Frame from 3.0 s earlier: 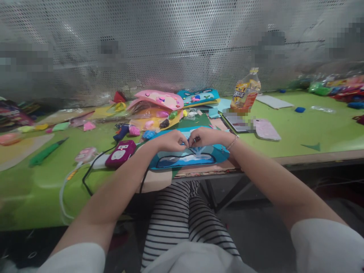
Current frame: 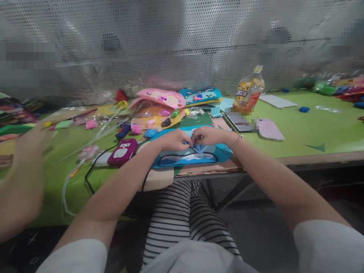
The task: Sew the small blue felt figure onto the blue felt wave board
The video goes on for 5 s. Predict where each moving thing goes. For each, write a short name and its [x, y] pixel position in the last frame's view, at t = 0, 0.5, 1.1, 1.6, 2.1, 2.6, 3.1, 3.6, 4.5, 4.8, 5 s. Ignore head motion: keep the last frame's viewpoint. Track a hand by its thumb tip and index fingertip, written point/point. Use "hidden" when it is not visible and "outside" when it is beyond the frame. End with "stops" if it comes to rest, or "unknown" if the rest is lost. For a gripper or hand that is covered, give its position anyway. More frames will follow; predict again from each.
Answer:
left hand: [186, 147]/[193, 149] [185, 148]/[192, 149] [187, 149]/[192, 150] [188, 149]/[192, 149] [187, 148]/[190, 151] [185, 146]/[188, 150] [182, 141]/[180, 147] [205, 162]/[193, 148] [202, 163]/[194, 150] [200, 162]/[193, 149] [201, 161]/[193, 147]
right hand: [198, 143]/[192, 147] [198, 141]/[192, 146] [198, 142]/[192, 146] [197, 142]/[193, 146] [200, 142]/[193, 148] [203, 145]/[192, 151] [203, 148]/[193, 151] [203, 150]/[201, 153] [205, 139]/[197, 143] [206, 138]/[198, 142] [206, 137]/[199, 141]

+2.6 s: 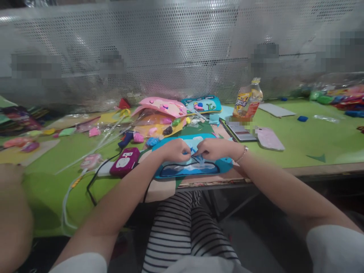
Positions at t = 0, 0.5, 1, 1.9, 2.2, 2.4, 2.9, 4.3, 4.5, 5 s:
left hand: [187, 156]/[189, 159] [184, 151]/[182, 156] [207, 172]/[194, 157] [204, 173]/[195, 159] [202, 172]/[195, 158] [203, 171]/[195, 155] [203, 177]/[195, 161] stops
right hand: [204, 154]/[194, 160] [205, 157]/[195, 160] [205, 160]/[202, 162] [207, 148]/[199, 152] [208, 147]/[200, 151] [208, 146]/[201, 150] [205, 155]/[196, 158] [202, 158]/[192, 157] stops

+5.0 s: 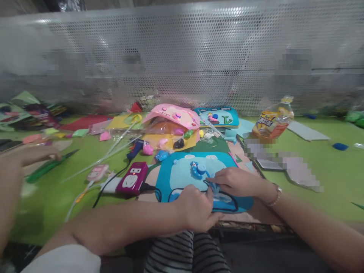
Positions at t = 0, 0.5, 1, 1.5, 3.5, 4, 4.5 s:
left hand: [222, 217]/[210, 189] [224, 217]/[210, 188] [179, 151]/[177, 147] [153, 131]/[151, 130] [168, 142]/[158, 152] [181, 155]/[190, 152] [168, 158]/[171, 159]

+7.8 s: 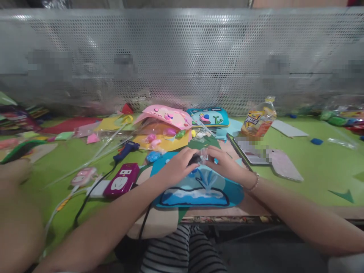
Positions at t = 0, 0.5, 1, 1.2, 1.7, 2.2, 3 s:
black clay in clear plastic bag: [196, 159] [196, 159] [194, 162] [193, 159] [181, 148] hidden hidden
left hand: [197, 165]/[200, 154] [200, 166]/[202, 156] [202, 167]/[203, 159] [200, 164]/[201, 158] [188, 150]/[187, 146] [180, 149]/[172, 135] [153, 136]/[167, 127]
right hand: [203, 161]/[200, 160] [208, 162]/[210, 162] [202, 163]/[204, 168] [205, 159]/[208, 163] [211, 146]/[209, 143] [210, 148]/[207, 144] [170, 153]/[158, 144]

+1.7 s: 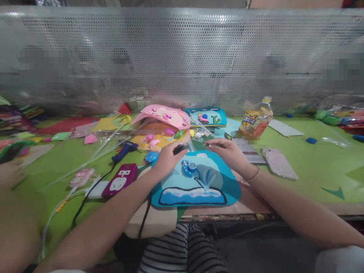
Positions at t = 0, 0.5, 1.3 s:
left hand: [187, 151]/[186, 146] [179, 149]/[171, 135] [152, 137]/[166, 127]
right hand: [209, 146]/[207, 143] [208, 148]/[205, 144] [169, 154]/[157, 144]

